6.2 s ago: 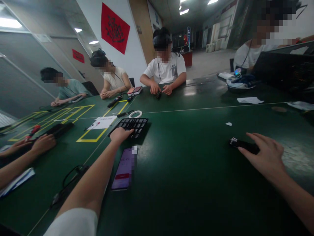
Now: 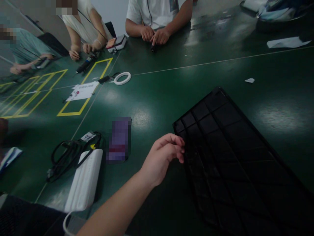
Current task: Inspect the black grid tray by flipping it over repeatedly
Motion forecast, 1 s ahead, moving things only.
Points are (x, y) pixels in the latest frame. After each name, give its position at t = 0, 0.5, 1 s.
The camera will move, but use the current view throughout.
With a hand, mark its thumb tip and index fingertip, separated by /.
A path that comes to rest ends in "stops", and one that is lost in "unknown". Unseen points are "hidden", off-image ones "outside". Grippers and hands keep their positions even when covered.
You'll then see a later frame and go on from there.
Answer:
black grid tray: (235, 167) (236, 169) (149, 92)
left hand: (183, 150)/(183, 149) (213, 190)/(199, 146) (144, 107)/(134, 103)

